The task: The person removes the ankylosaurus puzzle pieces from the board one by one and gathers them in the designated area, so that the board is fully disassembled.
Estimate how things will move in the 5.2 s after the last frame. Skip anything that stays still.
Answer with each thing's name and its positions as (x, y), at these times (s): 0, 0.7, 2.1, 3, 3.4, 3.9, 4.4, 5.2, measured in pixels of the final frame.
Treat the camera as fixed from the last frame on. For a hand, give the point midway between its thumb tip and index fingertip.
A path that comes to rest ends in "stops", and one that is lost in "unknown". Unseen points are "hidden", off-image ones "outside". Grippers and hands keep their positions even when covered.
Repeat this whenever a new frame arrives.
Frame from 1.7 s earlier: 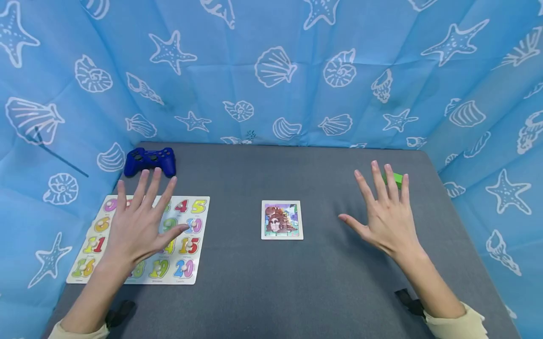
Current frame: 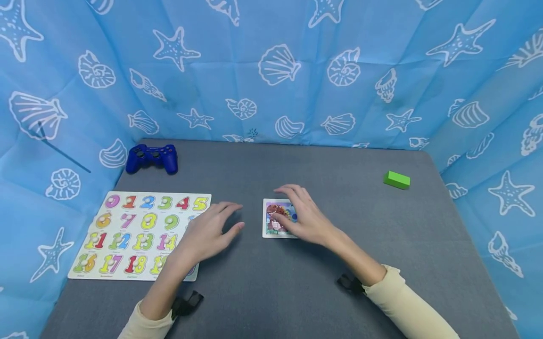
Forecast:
left hand: (249, 216) (271, 227) (273, 231) unknown

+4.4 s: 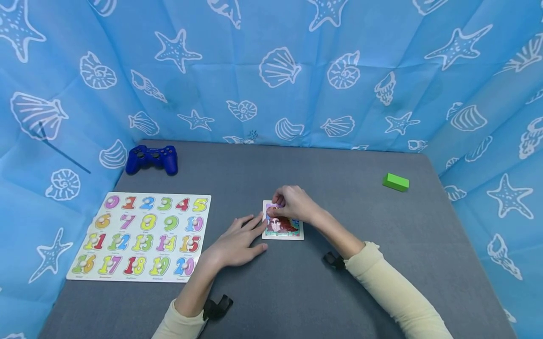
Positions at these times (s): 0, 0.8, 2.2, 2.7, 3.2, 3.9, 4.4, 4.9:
pink and red corner puzzle piece: (271, 208) (271, 207) (278, 206) (300, 201) (314, 201) (313, 201) hidden hidden
right hand: (276, 209) (276, 210) (282, 205) (304, 200) (319, 198) (319, 199) (310, 200) (291, 205)

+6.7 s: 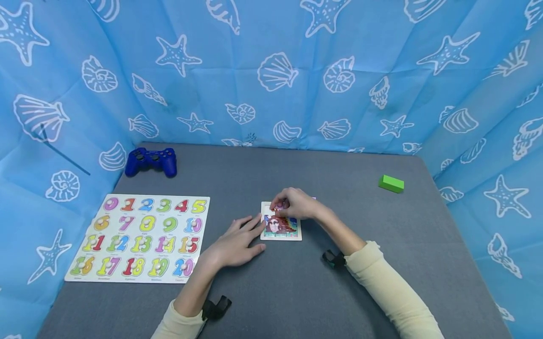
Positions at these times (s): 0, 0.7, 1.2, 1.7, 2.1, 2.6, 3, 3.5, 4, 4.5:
pink and brown edge puzzle piece: (280, 208) (280, 208) (280, 207) (282, 210) (288, 206) (308, 202) (320, 200) (324, 201) stops
right hand: (279, 213) (280, 213) (280, 212) (281, 214) (289, 208) (310, 204) (322, 201) stops

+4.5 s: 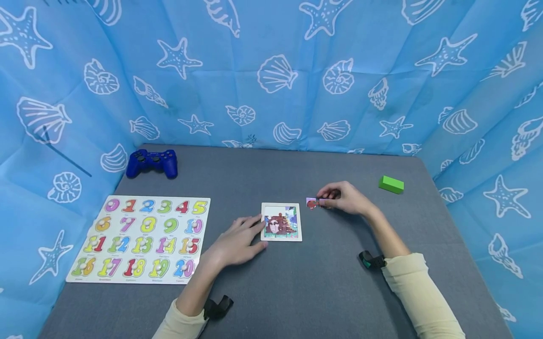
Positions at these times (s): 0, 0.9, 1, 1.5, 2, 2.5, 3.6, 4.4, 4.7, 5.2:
purple and green corner puzzle piece: (292, 211) (292, 211) (292, 211) (292, 211) (292, 211) (295, 209) (335, 203) (335, 206) (335, 206) hidden
left hand: (272, 232) (284, 233) stops
right hand: (324, 200) (292, 213) (291, 214) (292, 215) (294, 212) (301, 207) (340, 200) (342, 202) (341, 202) (330, 203)

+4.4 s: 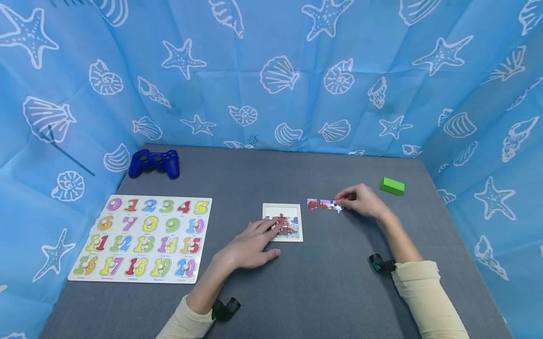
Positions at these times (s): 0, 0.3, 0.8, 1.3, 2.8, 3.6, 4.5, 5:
blue and brown edge puzzle piece: hidden hidden (270, 221) (270, 221) (270, 221) (270, 221) (307, 216) (312, 217)
right hand: (343, 202) (342, 202) (331, 202) (317, 205) (273, 222) (274, 220) (311, 215) (317, 217)

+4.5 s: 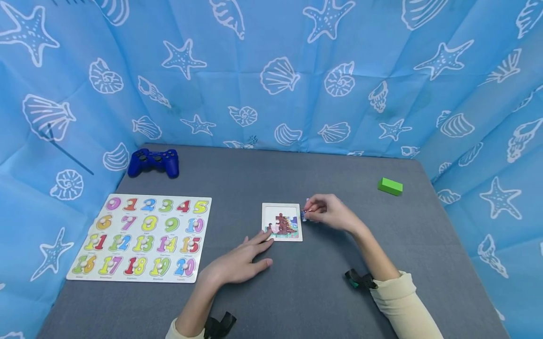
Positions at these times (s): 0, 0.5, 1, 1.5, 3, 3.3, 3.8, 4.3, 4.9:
right hand: (311, 215) (316, 217) (317, 216) (313, 216) (286, 221) (286, 221) (285, 222) (284, 222) (289, 221)

